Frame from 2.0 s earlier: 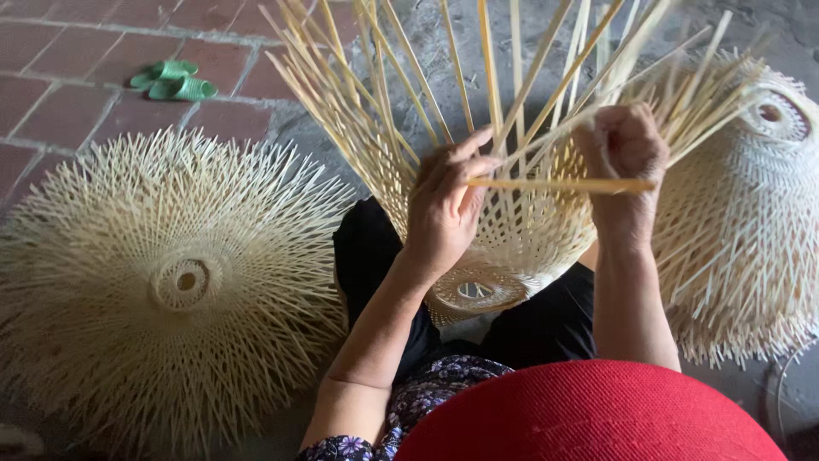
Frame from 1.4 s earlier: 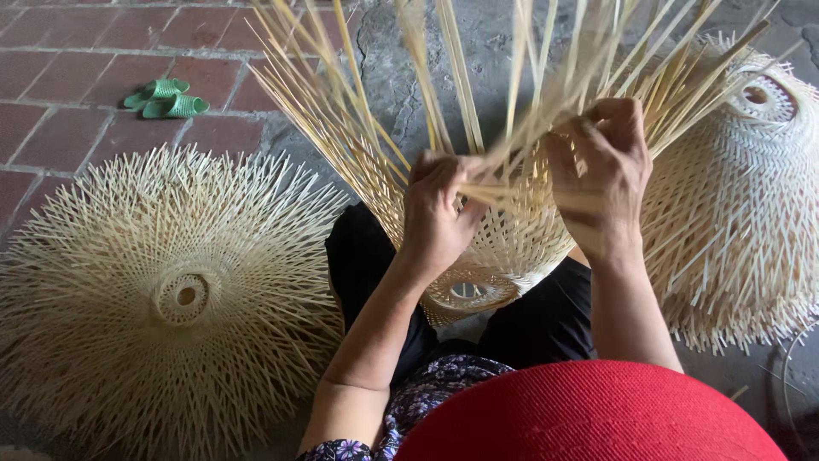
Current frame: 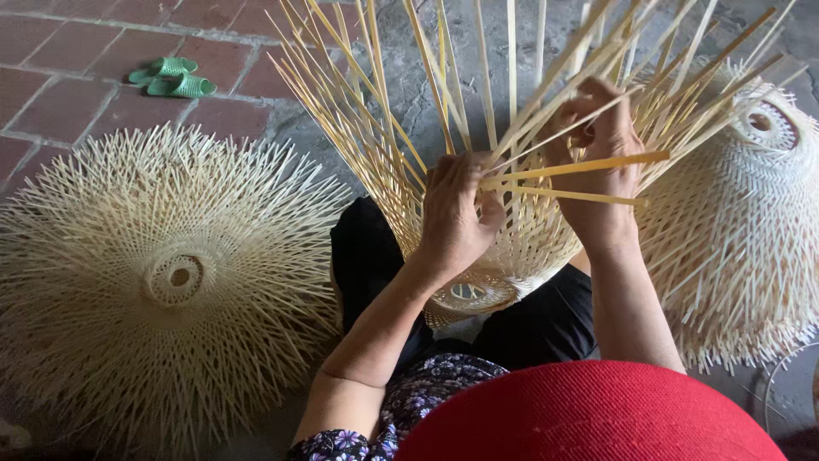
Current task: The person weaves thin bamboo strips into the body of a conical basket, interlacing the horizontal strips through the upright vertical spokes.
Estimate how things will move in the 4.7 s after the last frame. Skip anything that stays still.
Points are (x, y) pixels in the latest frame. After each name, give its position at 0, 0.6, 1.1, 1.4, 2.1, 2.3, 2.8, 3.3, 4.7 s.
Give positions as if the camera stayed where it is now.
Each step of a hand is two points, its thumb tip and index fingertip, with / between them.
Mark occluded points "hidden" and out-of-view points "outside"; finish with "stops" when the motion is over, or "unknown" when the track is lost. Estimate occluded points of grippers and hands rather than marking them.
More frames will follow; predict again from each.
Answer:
partly woven bamboo basket with long spokes: (505, 215) (501, 215) (496, 215) (497, 213) (492, 216) (492, 212) (490, 214) (487, 216) (490, 193)
left hand: (487, 193)/(495, 160) (503, 200)/(508, 190) (500, 196)/(496, 180) (497, 199)/(495, 170) (486, 190)/(499, 188) (480, 187)/(475, 182) (495, 192)/(478, 175) (486, 187)/(492, 186) (427, 167)/(420, 171)
right hand: (551, 124)/(580, 90) (531, 115)/(552, 115) (576, 156)/(555, 153) (533, 126)/(563, 112) (482, 152)/(496, 126) (499, 158)/(506, 148) (512, 132)/(530, 130) (498, 129)/(502, 123) (589, 99)/(603, 120)

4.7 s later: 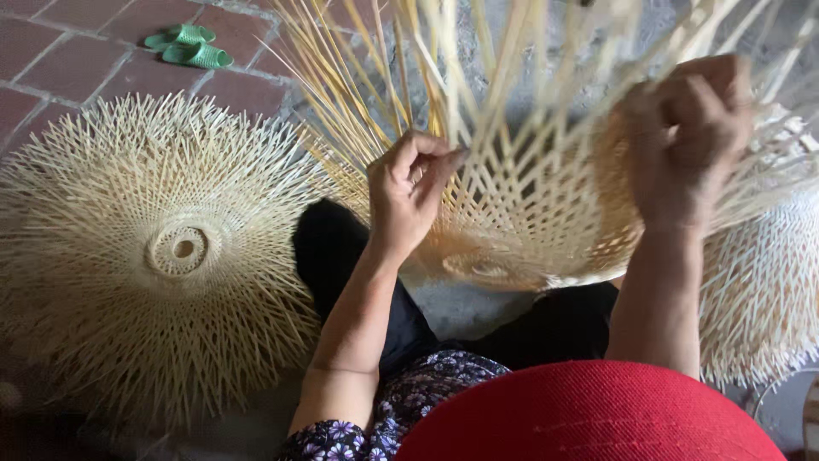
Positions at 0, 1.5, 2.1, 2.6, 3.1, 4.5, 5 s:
partly woven bamboo basket with long spokes: (518, 186) (538, 204) (548, 206) (542, 204) (542, 208) (528, 206) (524, 204)
left hand: (457, 153)/(449, 156) (540, 190)/(542, 157) (567, 198)/(567, 176) (569, 196)/(562, 186) (564, 207)/(567, 189) (543, 206)/(552, 197) (531, 199)/(548, 192)
right hand: (632, 97)/(643, 120) (628, 128)/(624, 147) (637, 122)/(628, 127) (590, 162)/(598, 167) (617, 122)/(630, 109) (583, 133)/(643, 67) (594, 124)/(607, 131)

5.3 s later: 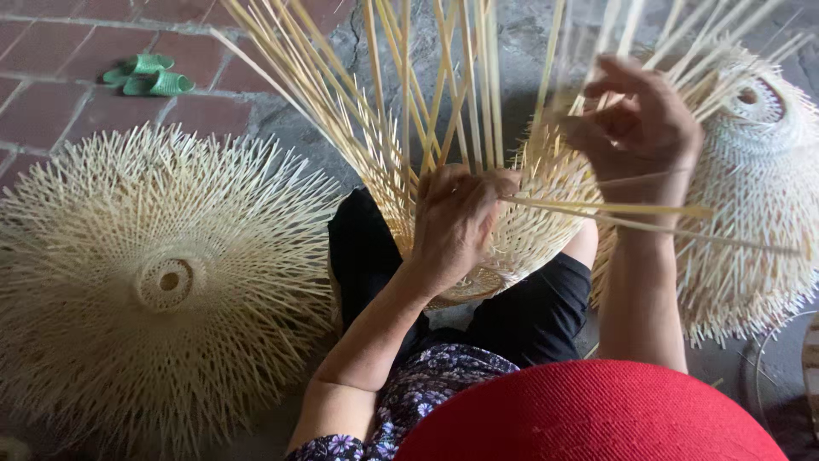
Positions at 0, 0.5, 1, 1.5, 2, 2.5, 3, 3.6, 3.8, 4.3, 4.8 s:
partly woven bamboo basket with long spokes: (493, 202) (501, 204) (513, 205) (501, 206) (489, 206) (491, 207) (489, 207) (486, 209) (486, 210) (483, 207) (478, 205)
left hand: (503, 199)/(513, 186) (499, 198)/(509, 189) (497, 198)/(509, 185) (505, 199)/(507, 188) (506, 203)/(507, 198) (505, 201)/(500, 201) (502, 191)/(495, 185) (501, 201)/(500, 200) (492, 192)/(478, 188) (448, 176)/(415, 134) (452, 172)/(428, 166)
right hand: (579, 110)/(596, 93) (619, 96)/(617, 106) (615, 81)/(599, 90) (616, 110)/(620, 112) (540, 126)/(544, 133) (502, 141)/(518, 142) (559, 117)/(576, 85) (498, 157)/(510, 131) (550, 175)/(549, 159) (532, 122)/(541, 121) (538, 128)/(545, 126)

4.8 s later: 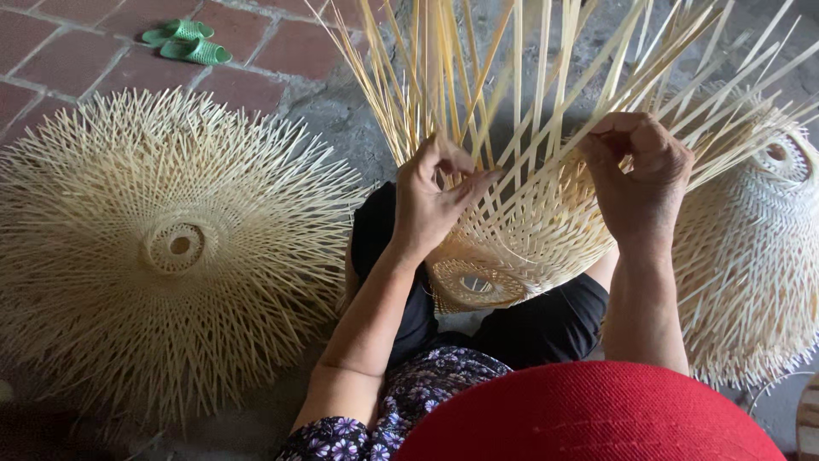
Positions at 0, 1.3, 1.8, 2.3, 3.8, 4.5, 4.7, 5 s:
partly woven bamboo basket with long spokes: (514, 205) (528, 209) (528, 209) (527, 210) (532, 207) (529, 204) (525, 207) (518, 207)
left hand: (493, 169)/(472, 160) (529, 205)/(522, 184) (526, 203)/(521, 185) (524, 204)/(523, 183) (568, 149)/(581, 74) (531, 189)/(532, 162) (522, 203)/(524, 184) (513, 194)/(514, 193)
right hand: (585, 139)/(594, 138) (584, 142)/(591, 128) (573, 175)/(576, 152) (613, 133)/(617, 144) (594, 164)/(601, 151) (596, 156)/(613, 140) (557, 142)/(569, 113) (529, 163)/(534, 149)

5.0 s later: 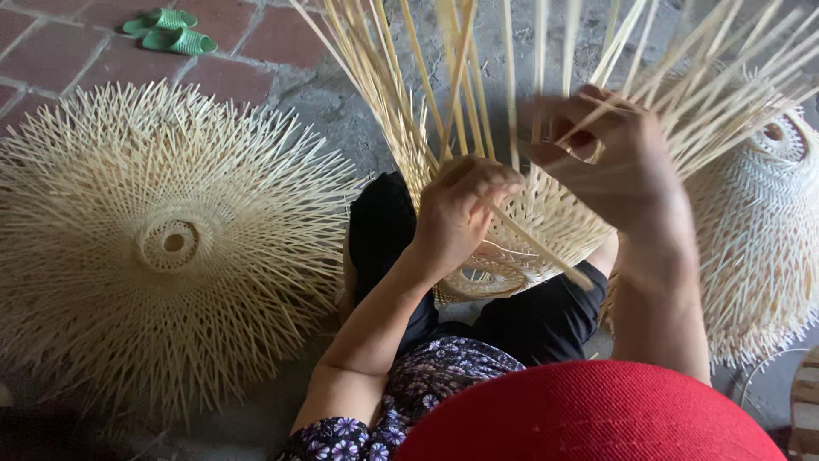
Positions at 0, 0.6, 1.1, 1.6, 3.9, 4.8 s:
partly woven bamboo basket with long spokes: (514, 196) (518, 193) (509, 201) (508, 201) (493, 116) (563, 171)
left hand: (509, 183)/(511, 182) (504, 189)/(509, 164) (499, 183)/(503, 173) (502, 178)/(486, 158) (533, 176)/(530, 168) (514, 172)/(507, 152)
right hand: (525, 150)/(530, 136) (551, 105)/(579, 72) (518, 130)/(521, 125) (535, 160)/(539, 148) (541, 162)/(546, 156) (601, 192)/(608, 177)

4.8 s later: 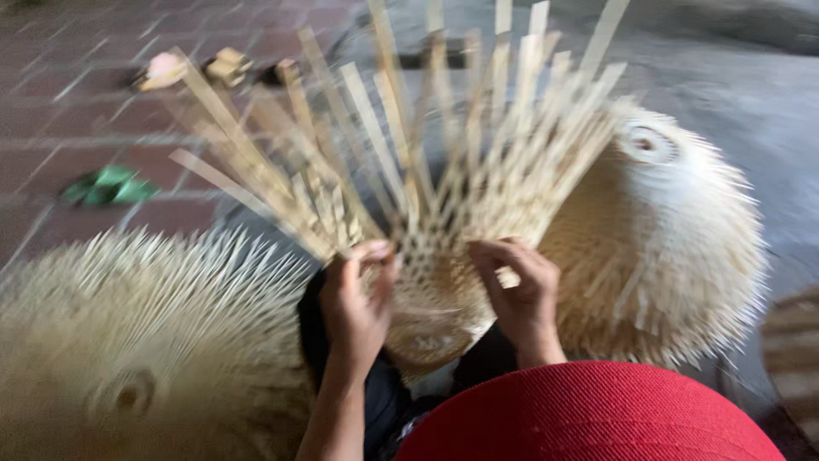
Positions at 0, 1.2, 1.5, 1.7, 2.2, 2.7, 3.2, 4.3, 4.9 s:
partly woven bamboo basket with long spokes: (435, 250) (439, 245) (411, 274) (409, 273) (408, 268) (417, 270) (418, 270) (404, 271) (398, 271)
left hand: (393, 262)/(378, 247) (394, 243)/(384, 234) (391, 232)/(375, 203) (386, 222)/(361, 179) (397, 216)/(393, 184) (398, 218)/(391, 178) (414, 214)/(400, 179) (380, 263)/(368, 257) (373, 258)/(362, 256)
right hand: (476, 257)/(474, 245) (429, 305)/(423, 285) (432, 209)/(431, 188) (405, 207)/(410, 187) (416, 215)/(419, 193) (417, 223)/(416, 209) (424, 212)/(430, 201) (364, 204)/(382, 206) (377, 247)/(372, 239)

